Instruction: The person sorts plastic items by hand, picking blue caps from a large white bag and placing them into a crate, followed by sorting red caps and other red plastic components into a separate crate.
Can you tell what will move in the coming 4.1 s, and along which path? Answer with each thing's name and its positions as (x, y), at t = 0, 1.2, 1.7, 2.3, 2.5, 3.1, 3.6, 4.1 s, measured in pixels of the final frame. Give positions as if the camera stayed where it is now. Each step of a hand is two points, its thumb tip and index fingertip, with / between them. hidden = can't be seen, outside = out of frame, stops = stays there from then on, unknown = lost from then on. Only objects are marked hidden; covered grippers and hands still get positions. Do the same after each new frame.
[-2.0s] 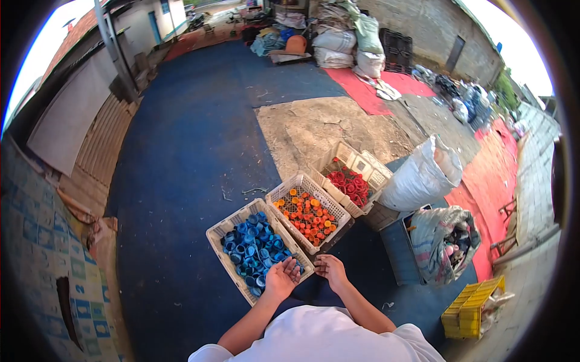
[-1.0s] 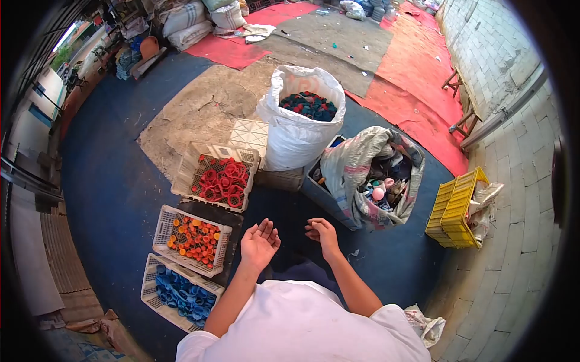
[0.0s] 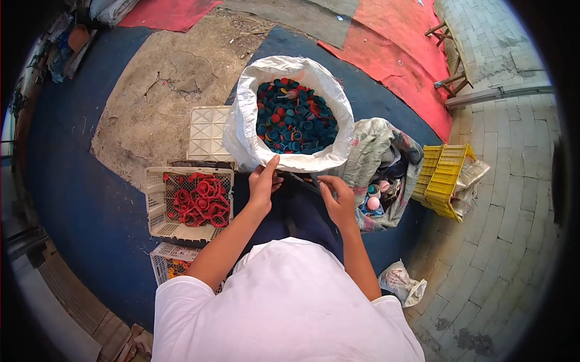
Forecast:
handful of blue bottle caps: hidden hidden hidden (306, 126) (306, 125) (291, 122) (279, 128) (273, 132)
left hand: (276, 158)/(275, 166) (274, 157)/(273, 157) (273, 159)/(272, 159) (278, 126)/(277, 122) (283, 113)/(290, 113) (274, 107)/(287, 100) (268, 116)/(277, 110) (259, 119)/(272, 112)
right hand: (323, 184)/(322, 178) (307, 134)/(295, 120) (306, 136)/(302, 122) (306, 131)/(307, 121) (307, 132)/(307, 120) (298, 134)/(294, 108) (326, 113)/(321, 100) (317, 137)/(306, 127)

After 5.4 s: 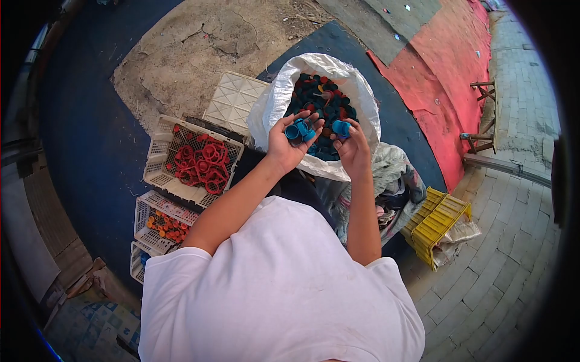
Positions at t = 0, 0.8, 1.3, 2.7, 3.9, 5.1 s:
handful of blue bottle caps: (300, 130) (305, 128) (321, 135) (228, 213) (255, 333) (185, 318)
left hand: (291, 116)/(308, 113) (296, 110)/(310, 106) (313, 116)/(329, 111) (205, 219)/(208, 205) (253, 339)/(247, 337) (185, 325)/(180, 319)
right hand: (351, 128)/(345, 120) (309, 142)/(311, 120) (353, 127)/(342, 107) (236, 186)/(217, 182) (244, 331)/(240, 330) (177, 314)/(177, 311)

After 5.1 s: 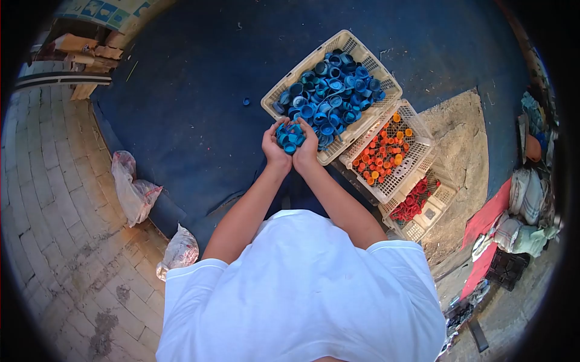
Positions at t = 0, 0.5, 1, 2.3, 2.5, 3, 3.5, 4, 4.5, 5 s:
handful of blue bottle caps: (290, 137) (285, 117) hidden hidden hidden hidden hidden hidden hidden hidden
left hand: (271, 126)/(283, 118) (270, 109)/(280, 105) (264, 106)/(276, 106) (351, 194)/(358, 206) (355, 233)/(359, 242) (357, 295)/(356, 299) (392, 301)/(388, 304) (417, 305)/(411, 308) (423, 310)/(417, 311) (423, 311)/(418, 312)
right hand: (303, 124)/(298, 117) (296, 109)/(292, 108) (295, 107)/(290, 107) (340, 257)/(341, 250) (343, 287)/(344, 280) (326, 319)/(328, 314) (360, 316)/(361, 312) (405, 321)/(405, 320) (414, 291)/(418, 292) (412, 294)/(414, 294)

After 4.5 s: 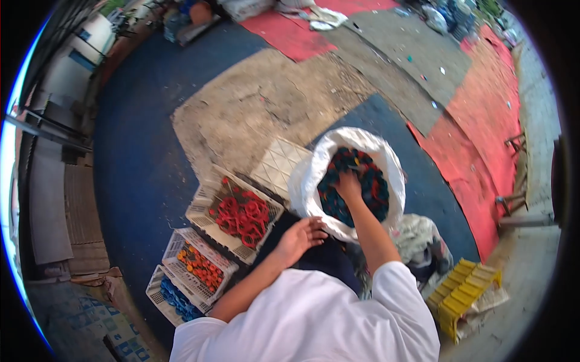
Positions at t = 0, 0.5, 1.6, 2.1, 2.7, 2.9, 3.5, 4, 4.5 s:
pair of small red caps: hidden hidden (359, 195) (339, 198) (327, 209) (324, 208) (324, 202) stops
left hand: (305, 220)/(320, 219) (308, 217)/(323, 215) (327, 191)/(337, 188) (336, 186)/(350, 185) (324, 192)/(338, 179) (319, 192)/(334, 179) (319, 186)/(335, 174) stops
right hand: (335, 183)/(339, 171) (343, 181)/(343, 177) (362, 192)/(361, 188) (342, 210)/(341, 202) (364, 188)/(364, 182) (362, 183)/(364, 173) (359, 177)/(368, 167) (359, 166)/(364, 163) (352, 172)/(363, 165)

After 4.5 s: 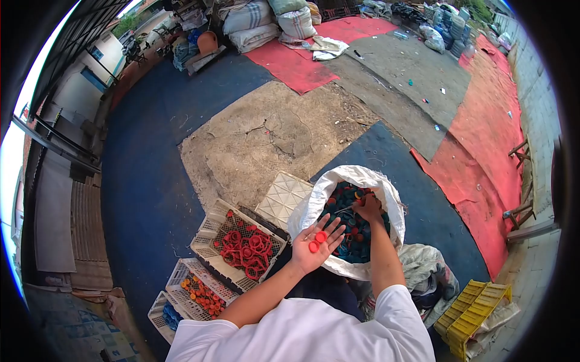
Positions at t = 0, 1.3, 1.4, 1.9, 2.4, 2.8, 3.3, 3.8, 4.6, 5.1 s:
pair of small red caps: (317, 242) (327, 246) (331, 240) hidden hidden hidden hidden (344, 234) stops
red pump dispenser with white tube: (352, 206) (353, 225) (348, 229) (344, 236) (347, 233) (351, 236) (351, 232) (331, 232) stops
left hand: (313, 226)/(329, 215) (331, 222)/(333, 232) (334, 221)/(337, 233) (354, 227)/(346, 236) (354, 223)/(351, 235) (359, 225)/(351, 238) (340, 213)/(354, 223) (328, 212)/(341, 220) stops
right hand: (352, 207)/(363, 199) (358, 228)/(355, 228) (356, 231)/(353, 231) (356, 235)/(354, 238) (352, 242)/(354, 230) (351, 244)/(357, 235) (348, 242)/(359, 233) (355, 242)/(361, 229) (370, 228)/(375, 226) (376, 222)/(379, 220)

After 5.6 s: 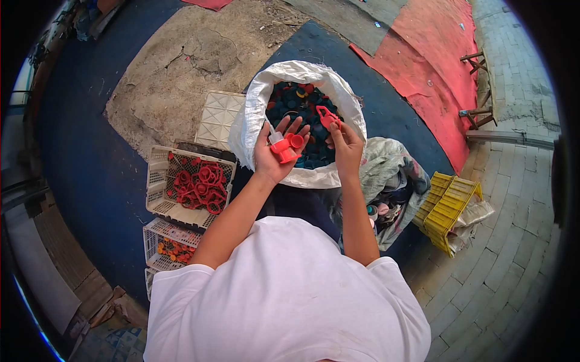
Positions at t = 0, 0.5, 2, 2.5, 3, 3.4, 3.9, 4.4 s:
red plastic ring handle: (328, 118) (287, 143) (278, 151) stops
large red cap: hidden hidden hidden (318, 127) (320, 139) (317, 134) (327, 132) (288, 145)
left hand: (266, 122)/(288, 118) (264, 123)/(292, 114) (260, 130)/(277, 124) stops
right hand: (333, 125)/(331, 123) (289, 168)/(287, 155) (308, 120)/(313, 106) (312, 133)/(317, 119) (315, 146)/(321, 132) (311, 146)/(319, 128) (317, 137)/(327, 125) (283, 162)/(297, 136)

